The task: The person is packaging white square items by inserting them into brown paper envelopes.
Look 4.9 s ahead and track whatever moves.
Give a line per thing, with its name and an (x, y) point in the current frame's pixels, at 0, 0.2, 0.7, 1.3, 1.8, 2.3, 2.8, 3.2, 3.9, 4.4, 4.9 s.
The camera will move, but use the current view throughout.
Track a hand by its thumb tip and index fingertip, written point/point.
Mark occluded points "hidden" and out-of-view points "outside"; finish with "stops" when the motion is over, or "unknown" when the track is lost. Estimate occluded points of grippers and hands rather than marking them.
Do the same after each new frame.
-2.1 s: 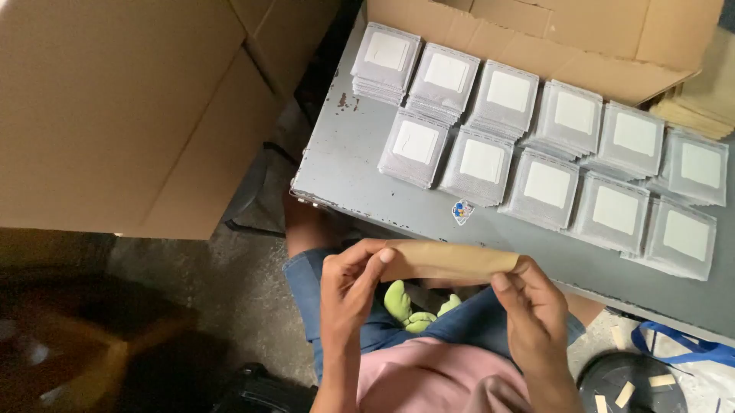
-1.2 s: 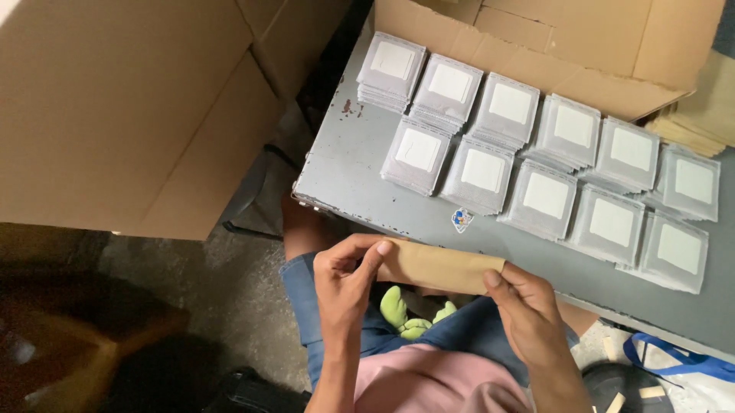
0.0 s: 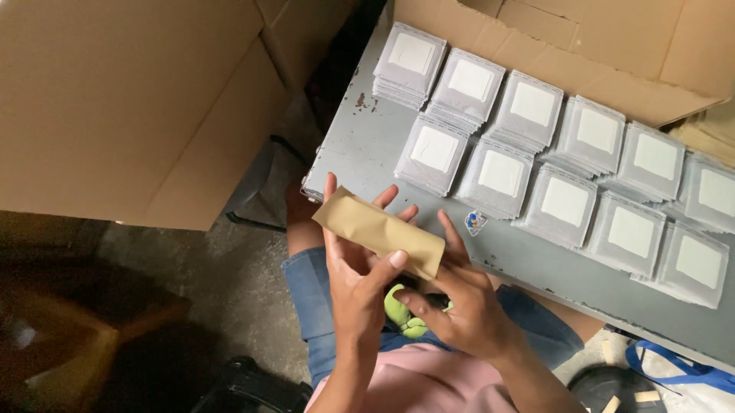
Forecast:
brown paper envelope: (379, 233) (331, 212) (328, 208) (338, 212) (351, 221) (349, 230) (356, 233) (412, 228) (441, 234) (447, 228) (524, 175)
white square sachet: (433, 151) (433, 151) (433, 151) (471, 189) (441, 239) (434, 241) hidden hidden hidden hidden hidden
left hand: (404, 251)/(330, 178) (345, 219)/(280, 183) (325, 214)/(287, 181) (326, 216)/(302, 187) (331, 228)/(323, 192) (354, 240)/(304, 201) (365, 245)/(314, 202) (365, 249)/(356, 213) (418, 259)/(414, 256) (417, 214)/(425, 217) (514, 146)/(506, 138)
right hand: (403, 290)/(399, 257) (428, 238)/(426, 227) (411, 184)/(414, 164) (498, 195)/(491, 175) (427, 253)/(452, 243) (444, 248)/(419, 242) (427, 252)/(424, 229) (448, 248)/(473, 203) (463, 264)/(496, 187) (457, 283)/(460, 251) (559, 195)/(549, 182)

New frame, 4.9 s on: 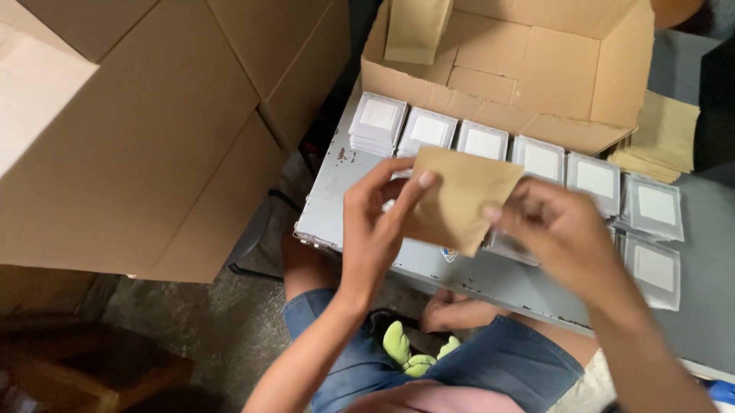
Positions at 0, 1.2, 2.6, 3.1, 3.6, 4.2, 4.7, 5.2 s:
brown paper envelope: (459, 200) (417, 9) (449, 20) stops
brown paper envelope: (664, 132) (664, 132) (664, 132) (664, 132) (732, 113) (472, 221) (454, 259) (439, 252)
left hand: (431, 176)/(432, 172) (370, 10)/(374, 10) (353, 124)/(351, 113) (382, 162)/(380, 152) (379, 172)/(381, 161) (430, 220)/(411, 178) (430, 239)/(439, 237) (421, 247)/(401, 210)
right hand: (488, 213)/(483, 204) (438, 24)/(446, 11) (694, 148)/(690, 128) (657, 161)/(647, 145) outside (521, 247)/(546, 184) (509, 245)/(507, 243) (491, 254)/(498, 244)

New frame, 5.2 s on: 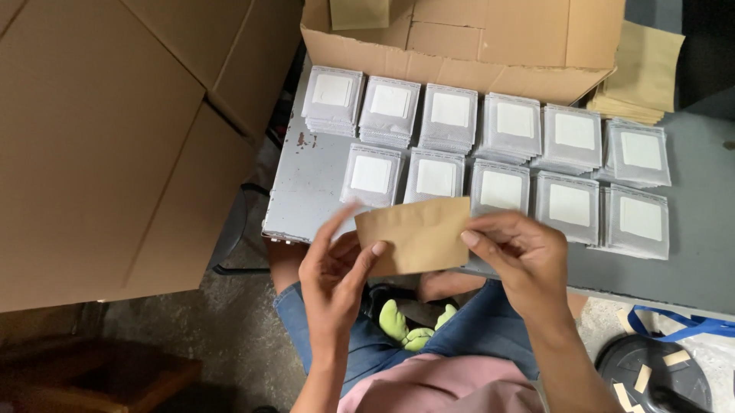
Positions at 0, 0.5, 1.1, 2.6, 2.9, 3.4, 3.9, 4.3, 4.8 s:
brown paper envelope: (416, 235) (411, 250) (415, 259) (437, 272) (414, 288) (341, 285) (315, 278) (285, 278) (283, 275)
left hand: (383, 245)/(357, 206) (373, 253)/(345, 209) (362, 253)/(375, 257) (387, 289)/(368, 243) (358, 281)/(363, 281) (351, 310)/(307, 238) (329, 297)/(283, 236) (298, 285)/(253, 248) (298, 280)/(254, 245)
right hand: (464, 238)/(470, 226) (451, 257)/(467, 245) (458, 262)/(467, 266) (490, 279)/(470, 262) (463, 291)/(442, 275) (378, 326)/(363, 298) (360, 326)/(354, 294) (379, 239)/(371, 234) (351, 213)/(332, 200)

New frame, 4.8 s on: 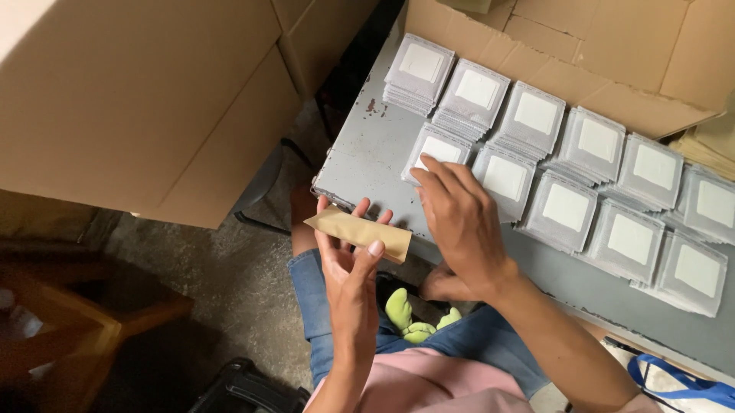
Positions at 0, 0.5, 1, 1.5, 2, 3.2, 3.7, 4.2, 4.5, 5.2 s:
brown paper envelope: (361, 232) (365, 232) (353, 238) (370, 244) (365, 249) (439, 227) (414, 227) (419, 241) (499, 238) outside
white square sachet: (439, 153) (435, 157) (467, 212) (454, 258) (439, 255) hidden hidden hidden hidden hidden
left hand: (379, 241)/(324, 196) (381, 240)/(327, 194) (345, 240)/(324, 211) (361, 244)/(353, 233) (374, 258)/(328, 229) (399, 264)/(397, 267) (416, 266)/(415, 274) (391, 251)/(402, 254) (450, 248)/(451, 244) outside
right hand: (426, 190)/(415, 171) (427, 183)/(424, 173) (504, 214)/(487, 203) (459, 270)/(472, 263) (437, 260)/(438, 262) (488, 243)/(550, 198) (451, 267)/(457, 219) (461, 286)/(465, 234) (513, 255)/(517, 239) outside

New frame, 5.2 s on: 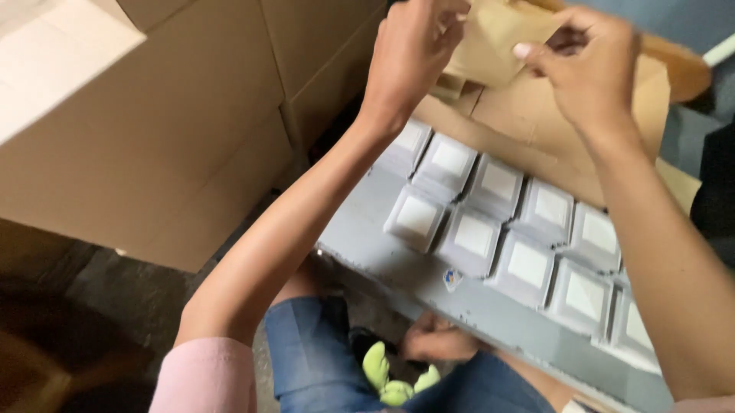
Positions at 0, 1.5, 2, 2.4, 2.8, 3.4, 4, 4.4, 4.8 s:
brown paper envelope: (501, 40) (450, 74) stops
brown paper envelope: (680, 187) (680, 187) (680, 187) (680, 187) (682, 182) outside (524, 255) (481, 275) (456, 262)
left hand: (451, 29)/(457, 14) (391, 59)/(393, 23) (372, 167)/(373, 143) (370, 182)/(384, 162) (376, 184)/(390, 165) (379, 183)/(385, 170) (450, 263)/(432, 200) (426, 263)/(440, 281) (416, 266)/(393, 223)
right hand: (514, 46)/(537, 45) (530, 77)/(548, 45) (693, 193)/(704, 173) (649, 218)/(658, 196) (682, 219)/(672, 204) outside (562, 287)/(591, 222) (558, 278)/(535, 265) (497, 275)/(523, 260)

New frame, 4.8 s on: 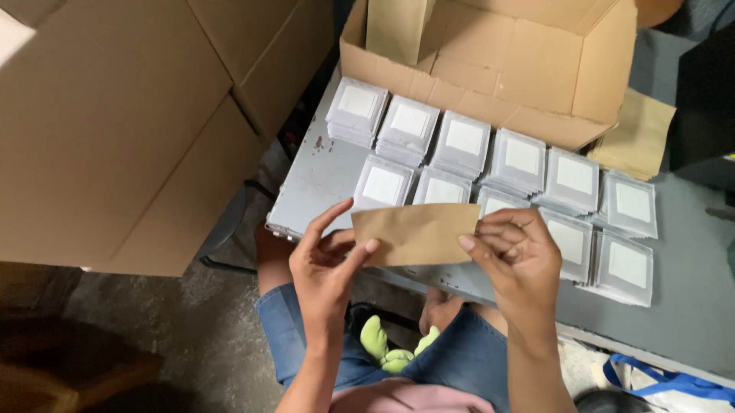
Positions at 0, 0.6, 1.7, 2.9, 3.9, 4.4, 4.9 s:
brown paper envelope: (416, 234) (419, 224) (412, 239) (404, 256) (311, 219) (259, 212) (255, 213)
left hand: (375, 244)/(345, 202) (382, 215)/(375, 203) (363, 231)/(365, 226) (366, 272)/(359, 224) (335, 250)/(286, 174) (280, 222)/(235, 186) (274, 221)/(232, 189)
right hand: (465, 240)/(491, 221) (455, 240)/(485, 220) (465, 269)/(447, 242) (462, 271)/(443, 258) (342, 282)/(337, 247) (376, 222)/(371, 207) (353, 219)/(351, 196)

